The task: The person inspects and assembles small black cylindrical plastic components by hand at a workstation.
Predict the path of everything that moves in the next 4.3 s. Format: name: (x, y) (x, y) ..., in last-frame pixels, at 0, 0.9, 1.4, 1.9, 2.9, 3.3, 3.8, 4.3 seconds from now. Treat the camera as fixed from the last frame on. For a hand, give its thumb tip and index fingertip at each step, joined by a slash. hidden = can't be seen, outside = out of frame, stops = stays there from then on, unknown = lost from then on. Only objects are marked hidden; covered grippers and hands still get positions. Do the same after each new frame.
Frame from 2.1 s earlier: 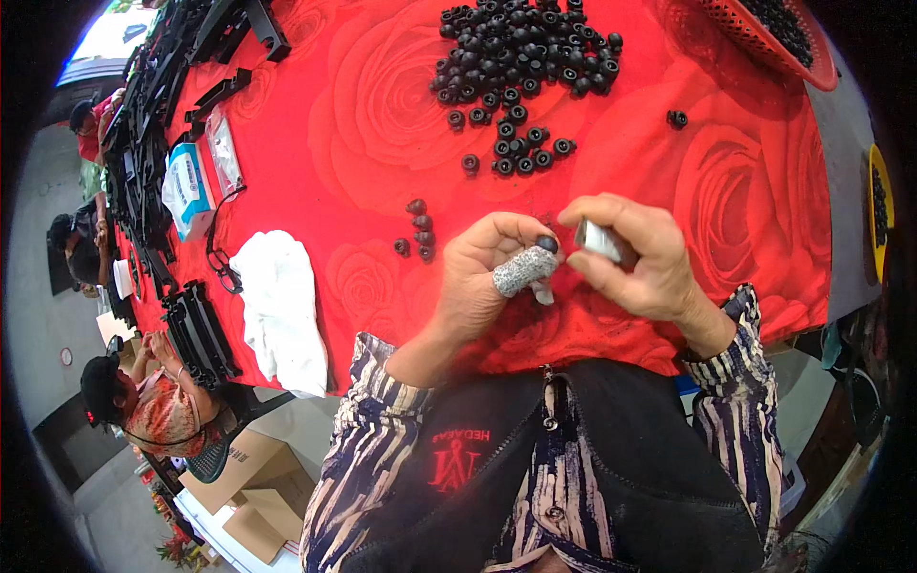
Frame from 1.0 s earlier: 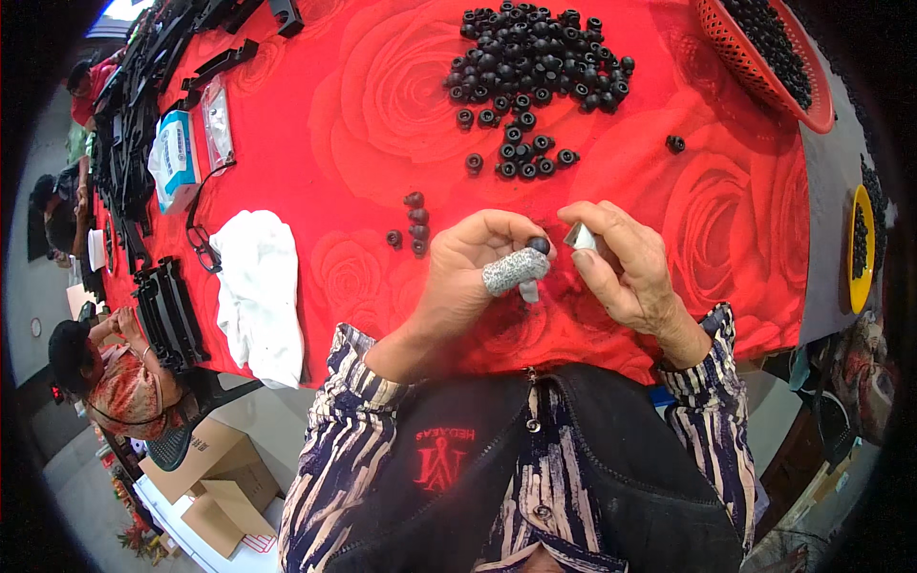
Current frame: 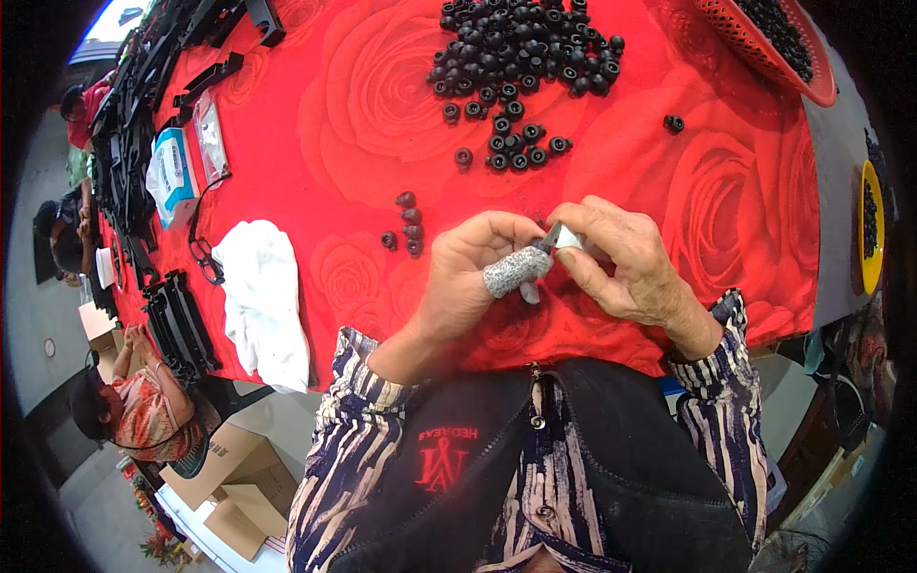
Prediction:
small knife with white wrapped handle: (565, 238) (587, 240) (558, 263) (579, 231) (568, 230) (589, 235) (572, 263) (578, 270)
small black plastic cap: (542, 246) (541, 250) (530, 236) (468, 197) (415, 187) (399, 185) stops
small black plastic cap: (464, 156) (464, 156) (464, 156) (464, 156) (474, 166) (534, 231) (551, 245) (550, 256)
left hand: (533, 257)/(536, 230) (545, 276)/(533, 235) (530, 252)/(519, 229) (480, 208)/(459, 199) (480, 178)/(470, 157) (510, 227)/(528, 208) (537, 246)/(555, 226) (541, 253)/(556, 243)
right hand: (564, 256)/(560, 222) (569, 259)/(564, 222) (553, 278)/(541, 222) (570, 250)/(561, 206) (562, 248)/(556, 210) (568, 247)/(563, 206) (564, 267)/(551, 223) (572, 269)/(555, 237)

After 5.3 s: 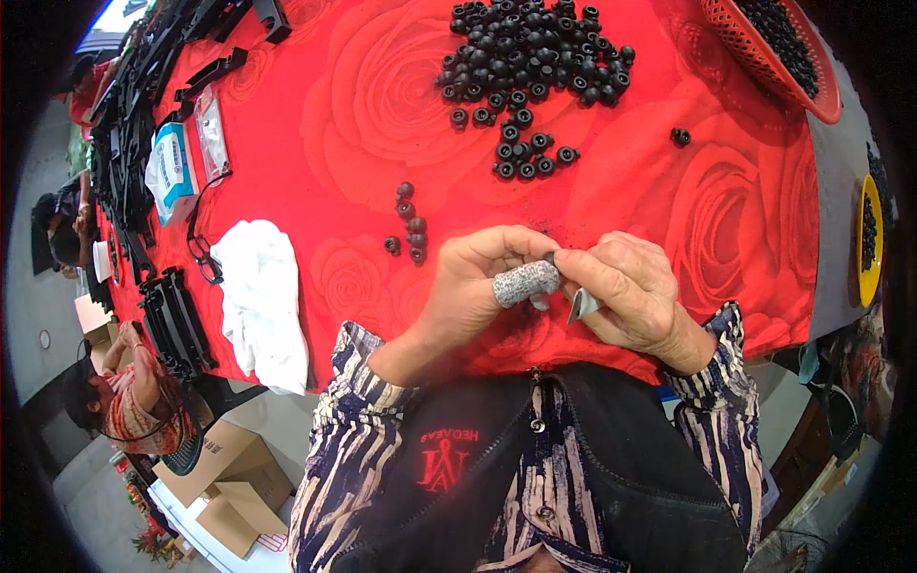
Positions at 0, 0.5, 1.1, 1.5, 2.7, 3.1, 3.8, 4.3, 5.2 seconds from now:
small knife with white wrapped handle: (583, 304) (593, 248) (574, 242) (575, 243) (574, 243) (578, 238) (586, 243) (576, 243) (573, 245)
left hand: (546, 270)/(557, 252) (540, 265)/(547, 236) stops
right hand: (567, 296)/(562, 254) (585, 271)/(574, 231) (577, 260)/(570, 227) (577, 260)/(570, 227) (577, 261)/(571, 231) (578, 257)/(573, 231) (578, 264)/(572, 227) (573, 262)/(564, 230) (569, 266)/(566, 233)

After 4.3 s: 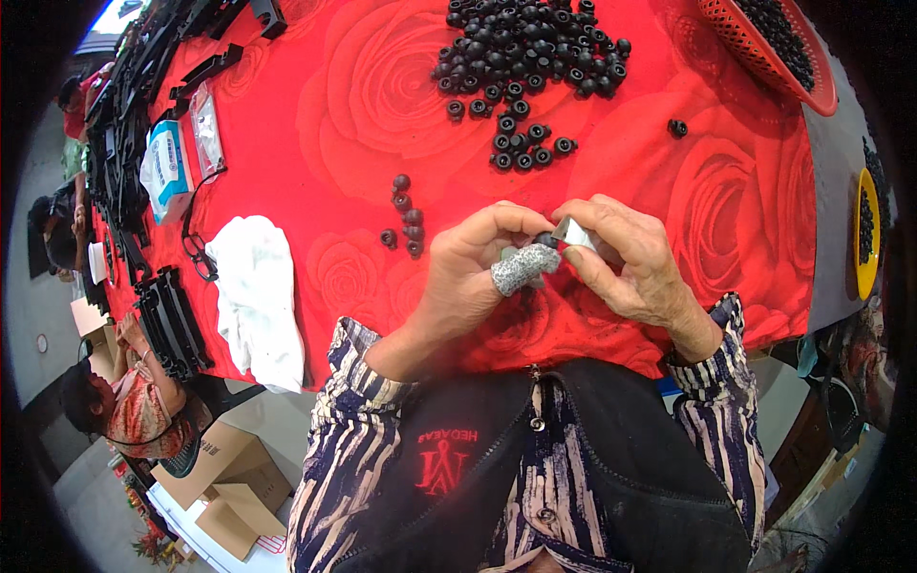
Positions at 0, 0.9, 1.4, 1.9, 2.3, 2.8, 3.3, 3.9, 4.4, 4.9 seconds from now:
small knife with white wrapped handle: (575, 233) (571, 236) (565, 240) (572, 223) (570, 231) (571, 232) (569, 234) (569, 260) (608, 237) (589, 226)
small black plastic cap: (546, 241) (544, 240) (541, 235) (541, 232) (544, 238) (545, 236) (545, 229) (549, 233) (483, 199) (408, 198)
left hand: (543, 255)/(546, 223) (540, 258)/(546, 226) (538, 250)/(541, 224) (538, 248)/(541, 217) (541, 253)/(544, 223) (540, 252)/(546, 225) (541, 245)/(543, 221) (537, 240)/(548, 226) (491, 213)/(479, 195) (420, 208)/(410, 195)
right hand: (572, 254)/(562, 221) (568, 257)/(565, 223) (564, 257)/(561, 226) (570, 245)/(565, 211) (568, 252)/(564, 220) (569, 253)/(566, 222) (567, 254)/(563, 223) (570, 266)/(553, 218) (596, 244)/(587, 215) (580, 233)/(575, 209)

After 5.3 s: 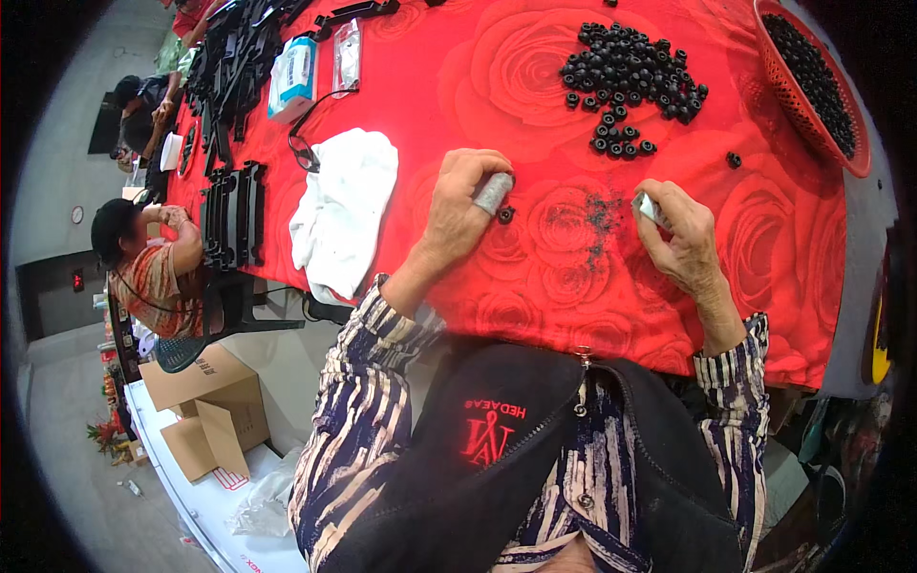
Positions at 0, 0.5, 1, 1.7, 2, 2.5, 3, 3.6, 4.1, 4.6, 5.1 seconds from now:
small knife with white wrapped handle: (649, 208) (645, 198) (640, 196) (665, 192) (666, 183) (669, 186) (712, 185) (704, 188) stops
left hand: (503, 186)/(504, 172) (551, 214)/(549, 182) (506, 190)/(504, 174) (453, 251)/(449, 238) (431, 278)/(424, 267) (406, 319)/(401, 309) (514, 217)/(471, 154) (601, 222)/(571, 155) (586, 217)/(566, 155) (630, 252)/(633, 214) (597, 157)/(596, 138)
right hand: (644, 215)/(643, 191) (638, 206)/(640, 182) (635, 203)/(636, 180) (647, 191)/(649, 169) (651, 185)/(653, 163) (655, 186)/(658, 170) (707, 151)/(693, 146) (700, 153)/(683, 152) (698, 155)/(681, 150) (696, 162)/(681, 157) (694, 162)/(679, 157)

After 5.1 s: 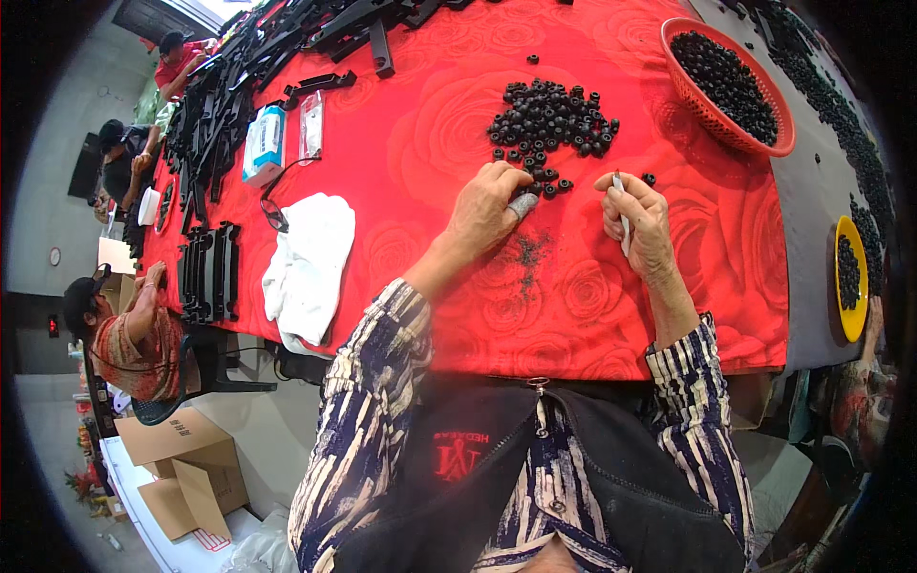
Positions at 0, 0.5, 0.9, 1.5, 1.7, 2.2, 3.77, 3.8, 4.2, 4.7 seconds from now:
small knife with white wrapped handle: (623, 212) (623, 210) (630, 210) (610, 203) (598, 208) (572, 240) (560, 249) stops
small black plastic cap: (532, 189) (497, 188) (504, 191) (511, 201) (515, 210) (533, 231) (544, 242) stops
left hand: (529, 201)/(527, 185) (484, 179)/(494, 173) (500, 191)/(504, 181) (495, 203)/(508, 193) (502, 214)/(517, 204) (527, 251)/(539, 232) (536, 264)/(545, 243) stops
right hand: (613, 188)/(600, 187) (612, 193)/(599, 187) (616, 197)/(606, 188) (598, 212)/(591, 203) (592, 219)/(586, 209) (570, 255)/(564, 226) (560, 264)/(560, 236) (560, 264)/(560, 236) (560, 264)/(559, 242) (558, 270)/(555, 247)

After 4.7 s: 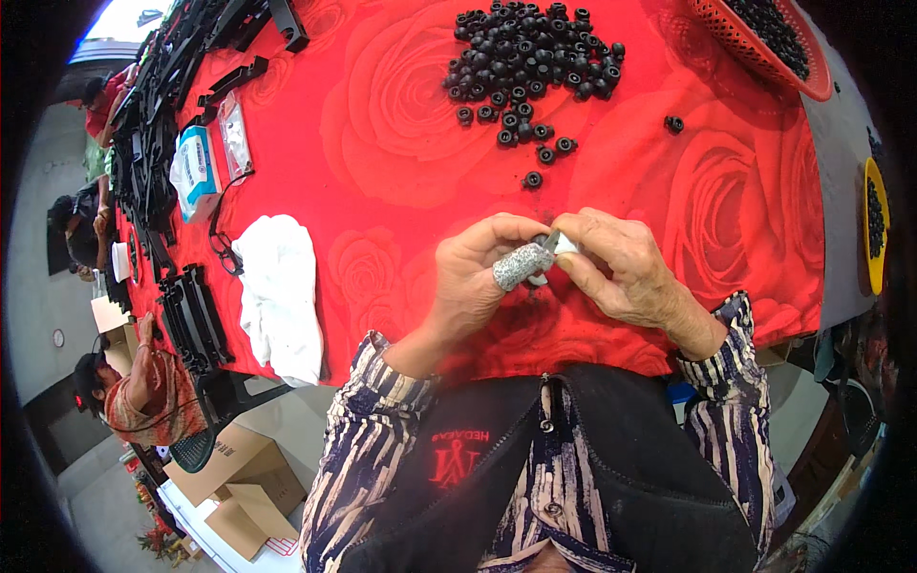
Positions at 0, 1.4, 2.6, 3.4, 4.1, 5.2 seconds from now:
small knife with white wrapped handle: (562, 244) (574, 244) (569, 235) (569, 235) (572, 220) (574, 184)
small black plastic cap: (542, 241) (536, 234) (544, 243) (543, 242) (523, 232) hidden
left hand: (537, 253)/(541, 229) (530, 246)/(529, 218) (539, 258)/(542, 226) (538, 256)/(542, 227) (529, 252)/(521, 218) (483, 178)/(477, 160)
right hand: (565, 262)/(558, 234) (576, 266)/(562, 217) (573, 255)/(564, 221) (571, 255)/(564, 221) (572, 237)/(570, 204) (575, 198)/(582, 180)

